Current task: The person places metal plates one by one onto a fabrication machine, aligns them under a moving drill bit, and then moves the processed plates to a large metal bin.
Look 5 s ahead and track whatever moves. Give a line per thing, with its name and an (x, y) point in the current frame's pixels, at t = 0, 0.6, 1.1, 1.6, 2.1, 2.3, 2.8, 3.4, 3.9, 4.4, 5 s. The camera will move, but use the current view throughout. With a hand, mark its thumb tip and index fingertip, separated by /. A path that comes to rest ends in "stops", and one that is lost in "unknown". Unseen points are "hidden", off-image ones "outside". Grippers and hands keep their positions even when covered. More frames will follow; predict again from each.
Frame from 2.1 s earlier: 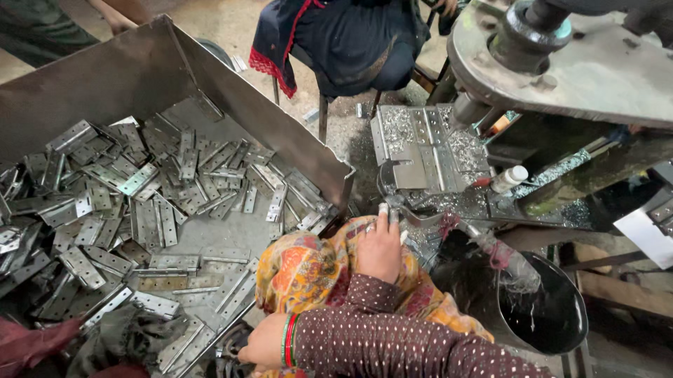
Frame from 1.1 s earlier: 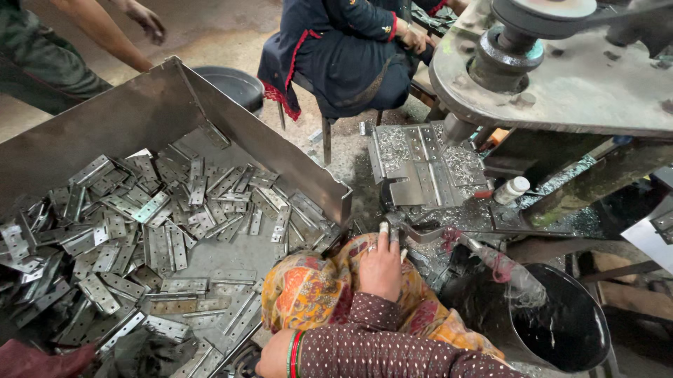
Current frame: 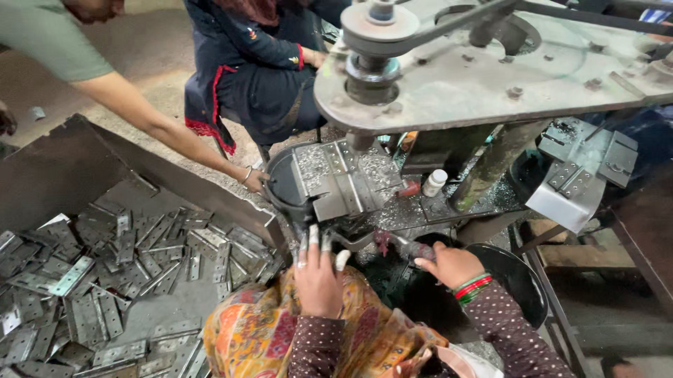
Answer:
drill press feed lever with wrapped grip: (406, 248) (404, 250) (397, 264) (394, 266) (393, 267) (398, 258) (397, 260) (398, 249) (397, 250) (398, 264) (395, 268)
steel hinge plate: (352, 193) (351, 185) (345, 178) (339, 168) (336, 164) (336, 163) (336, 163) (359, 183) (349, 189) (346, 183) (341, 175)
left hand: (344, 253)/(326, 239) (363, 208)/(354, 206) (358, 205)/(350, 204) (350, 196)/(344, 195) (345, 194)/(343, 197) (346, 190)/(344, 194) (344, 191)/(342, 196) (360, 205)/(359, 196) (355, 217)/(336, 203) (357, 201)/(348, 193) (351, 194)/(349, 192)
right hand: (420, 259)/(440, 252) (404, 263)/(425, 256) (393, 271)/(408, 268) (394, 277)/(407, 275) (392, 282)/(407, 271) (400, 276)/(413, 267) (399, 274)/(416, 271) (399, 262)/(418, 259) (398, 265)/(419, 263) (396, 276)/(412, 272) (395, 280)/(410, 277)

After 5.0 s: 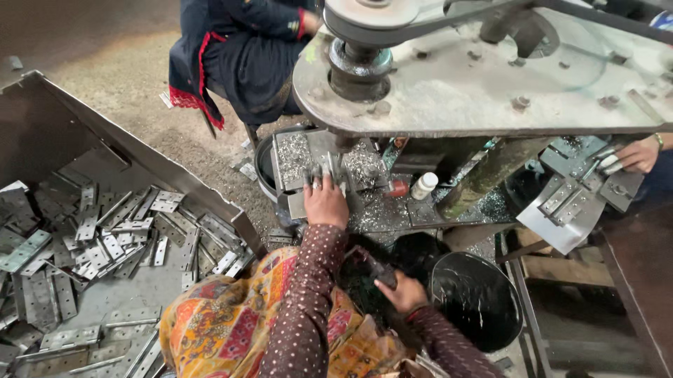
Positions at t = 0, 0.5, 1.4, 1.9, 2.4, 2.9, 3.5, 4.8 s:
drill press feed lever with wrapped grip: (380, 271) (382, 270) (386, 270) (399, 259) (403, 256) (396, 258) (387, 256) (386, 264)
steel hinge plate: (329, 171) (327, 167) (324, 155) (330, 151) stops
steel hinge plate: hidden hidden hidden (177, 238) (185, 238) (166, 261) (342, 192) (333, 179)
left hand: (339, 192)/(337, 188) (336, 187)/(332, 186) (341, 198)/(336, 195) (186, 245)/(183, 234) (206, 248)/(200, 243) (174, 283)/(167, 267) (353, 226)/(349, 208) (342, 205)/(338, 197)
right hand: (378, 283)/(395, 280) (381, 285)/(396, 282) (383, 284)/(396, 277) (393, 271)/(415, 270) (400, 271)/(421, 275) (395, 272)/(415, 270) (385, 270)/(407, 265) (385, 279)/(404, 274)

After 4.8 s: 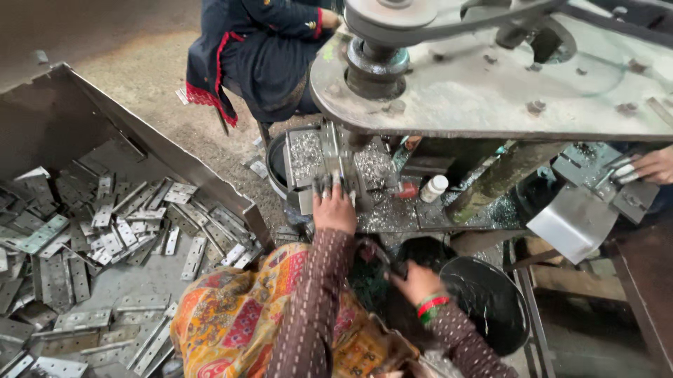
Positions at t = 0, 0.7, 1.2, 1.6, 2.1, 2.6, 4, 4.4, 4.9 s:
steel hinge plate: (340, 174) (336, 162) (333, 155) (331, 152) (346, 209) (336, 190) (339, 171) (336, 161) (336, 160)
left hand: (348, 200)/(344, 192) (339, 188)/(339, 189) (337, 185)/(336, 190) (338, 177)/(341, 167) (354, 216)/(353, 205) (346, 203)/(329, 195) (350, 193)/(346, 185) (344, 188)/(341, 182) (341, 191)/(339, 190)

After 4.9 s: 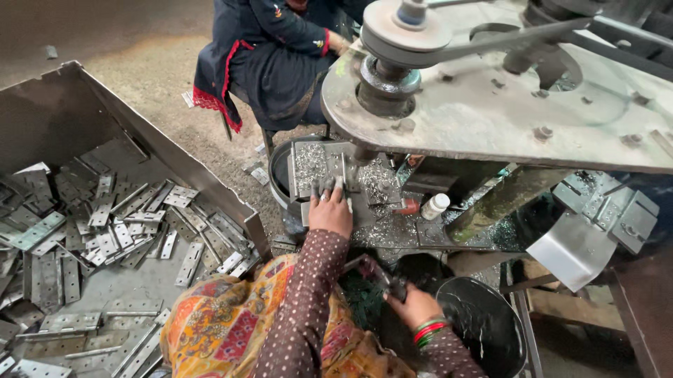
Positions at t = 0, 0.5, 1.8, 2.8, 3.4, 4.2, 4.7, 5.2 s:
drill press feed lever with wrapped grip: (388, 281) (392, 280) (414, 254) (409, 256) (404, 263) (403, 265) (398, 274) (398, 263)
steel hinge plate: (341, 172) (346, 163) (360, 157) (360, 157) (360, 157) (360, 157) hidden hidden
tarnished steel hinge plate: hidden hidden (89, 327) (146, 328) (197, 277) (358, 191) (357, 183) (354, 183)
left hand: (344, 203)/(342, 202) (358, 210)/(351, 194) (93, 339)/(78, 330) (137, 356)/(110, 359) (205, 300)/(201, 283) (365, 224)/(361, 212) (363, 216)/(357, 209) (362, 217)/(357, 210)
right hand: (387, 296)/(404, 292) (388, 292)/(404, 286) (408, 271)/(423, 257) (408, 269)/(430, 266) (406, 279)/(425, 276) (404, 282)/(422, 277) (396, 286)/(415, 284) (399, 285)/(416, 279)

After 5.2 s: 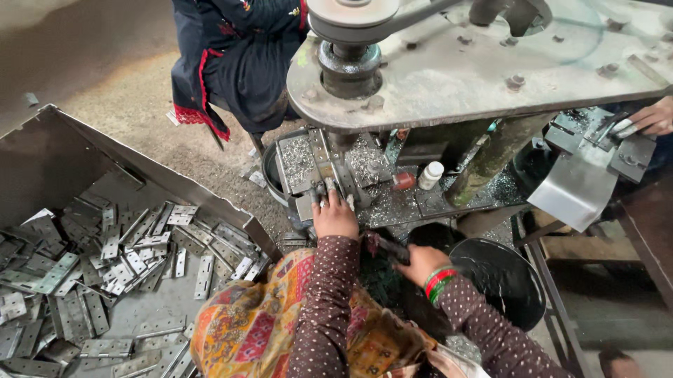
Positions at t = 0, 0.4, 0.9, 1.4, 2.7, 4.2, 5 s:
drill press feed lever with wrapped grip: (392, 249) (391, 263) (390, 264) (388, 265) (392, 260) (391, 249) (390, 251)
tarnished steel hinge plate: (332, 178) (330, 177) (329, 176) (326, 170) (325, 163) (343, 205) (333, 189)
left hand: (346, 211)/(340, 205) (344, 210)/(339, 207) (343, 210)/(338, 206) (338, 204)/(334, 201) (335, 197)/(334, 195) (352, 226)/(348, 211) (335, 209)/(324, 190)
right hand: (397, 270)/(413, 260) (391, 276)/(403, 269) (388, 278)/(398, 270) (387, 279)/(400, 274) (391, 272)/(409, 267) stops

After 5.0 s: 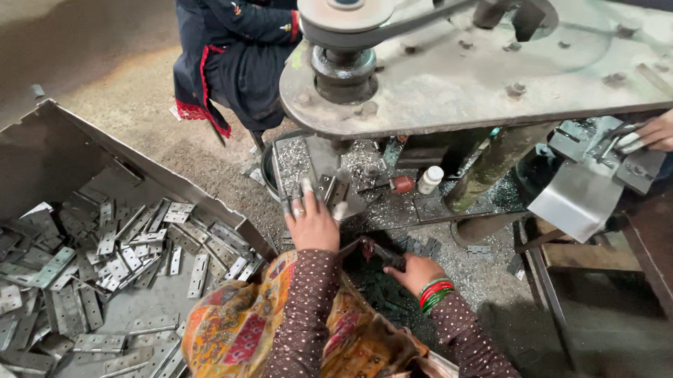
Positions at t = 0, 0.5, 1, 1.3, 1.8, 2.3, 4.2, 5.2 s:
drill press feed lever with wrapped grip: (388, 256) (388, 259) (389, 266) (385, 273) (390, 276) (391, 266) (429, 254) (402, 267)
tarnished steel hinge plate: (330, 193) (326, 184) (323, 182) (321, 172) (323, 170) (318, 164) (329, 161) (329, 161)
steel hinge plate: hidden hidden hidden hidden hidden hidden (172, 249) (213, 267)
left hand: (332, 213)/(321, 193) (342, 208)/(336, 201) (340, 206)/(335, 200) (337, 199)/(333, 193) (337, 196)/(333, 195) (334, 195)/(332, 192) (179, 256)/(162, 247) (200, 299)/(188, 280)
right hand: (386, 272)/(408, 268) (389, 274)/(405, 268) (389, 277)/(403, 274) (385, 283)/(398, 279) (388, 288)/(403, 284) (389, 283)/(405, 280) (417, 260)/(432, 245) (401, 278)/(421, 267)

